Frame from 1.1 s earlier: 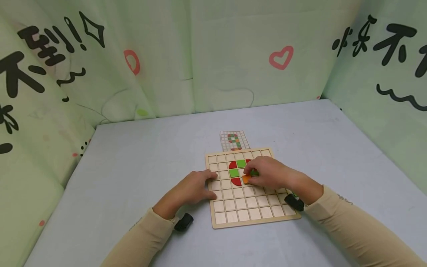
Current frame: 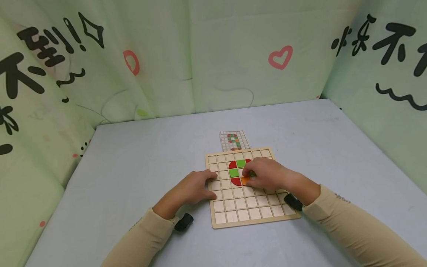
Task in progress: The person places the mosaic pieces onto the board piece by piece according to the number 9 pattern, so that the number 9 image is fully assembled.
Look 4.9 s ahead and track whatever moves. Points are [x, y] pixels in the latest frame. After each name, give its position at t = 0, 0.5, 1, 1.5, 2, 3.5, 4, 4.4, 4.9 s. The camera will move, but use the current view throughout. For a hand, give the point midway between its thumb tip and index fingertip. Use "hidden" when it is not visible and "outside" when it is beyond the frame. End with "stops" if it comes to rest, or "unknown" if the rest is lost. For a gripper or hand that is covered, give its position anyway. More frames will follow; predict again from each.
right hand: [250, 179] [249, 179] [254, 171] [267, 161] [281, 161] [288, 170] stops

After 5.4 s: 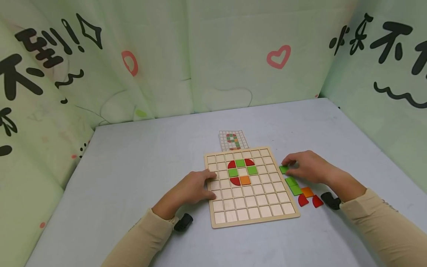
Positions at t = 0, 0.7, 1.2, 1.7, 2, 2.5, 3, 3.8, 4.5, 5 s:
green square tile: [284, 170] [283, 168] [283, 167] [278, 167] [274, 168] [269, 170] [263, 173] [257, 176] [255, 178] [255, 178]
right hand: [287, 169] [287, 167] [286, 166] [282, 166] [278, 167] [272, 170] [266, 172] [260, 175] [259, 177] [259, 178]

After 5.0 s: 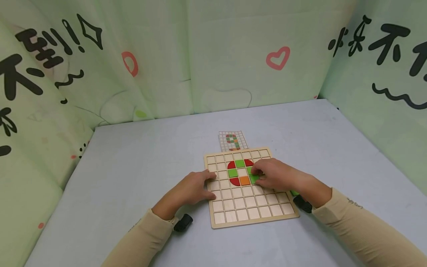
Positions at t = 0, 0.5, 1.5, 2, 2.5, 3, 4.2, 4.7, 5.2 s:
right hand: [259, 178] [258, 179] [260, 178] [267, 173] [278, 172] [287, 176] [292, 179] stops

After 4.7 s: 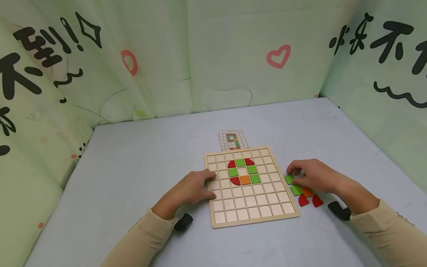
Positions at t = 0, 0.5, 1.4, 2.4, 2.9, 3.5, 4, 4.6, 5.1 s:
green square tile: [290, 179] [289, 178] [288, 177] [288, 172] [284, 171] [276, 170] [272, 172] [264, 175] [259, 178]
right hand: [292, 178] [292, 178] [292, 177] [291, 172] [288, 170] [281, 169] [276, 171] [268, 174] [263, 177]

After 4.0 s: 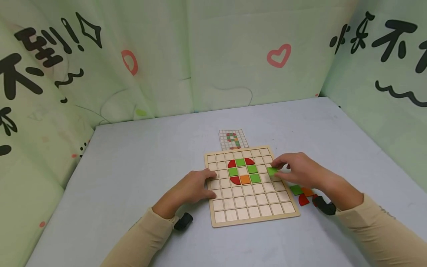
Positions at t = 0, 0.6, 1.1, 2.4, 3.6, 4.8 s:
green square tile: [272, 171] [264, 175] [259, 178] [258, 183] [258, 187] [258, 188]
right hand: [277, 170] [268, 174] [263, 177] [262, 183] [263, 185] [263, 186]

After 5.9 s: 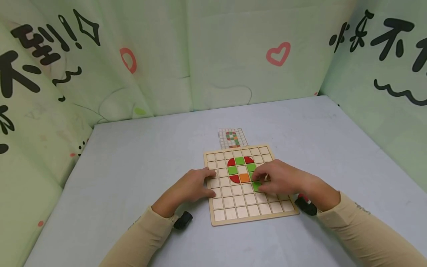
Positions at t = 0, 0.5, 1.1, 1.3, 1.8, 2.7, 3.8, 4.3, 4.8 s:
red quarter-circle tile: hidden hidden [316, 199] [316, 199] [316, 199] [316, 200] [315, 198] [310, 195] [308, 194]
right hand: [261, 185] [263, 180] [284, 176] [290, 177] [301, 180] [309, 189] [311, 189] [306, 189] [302, 189]

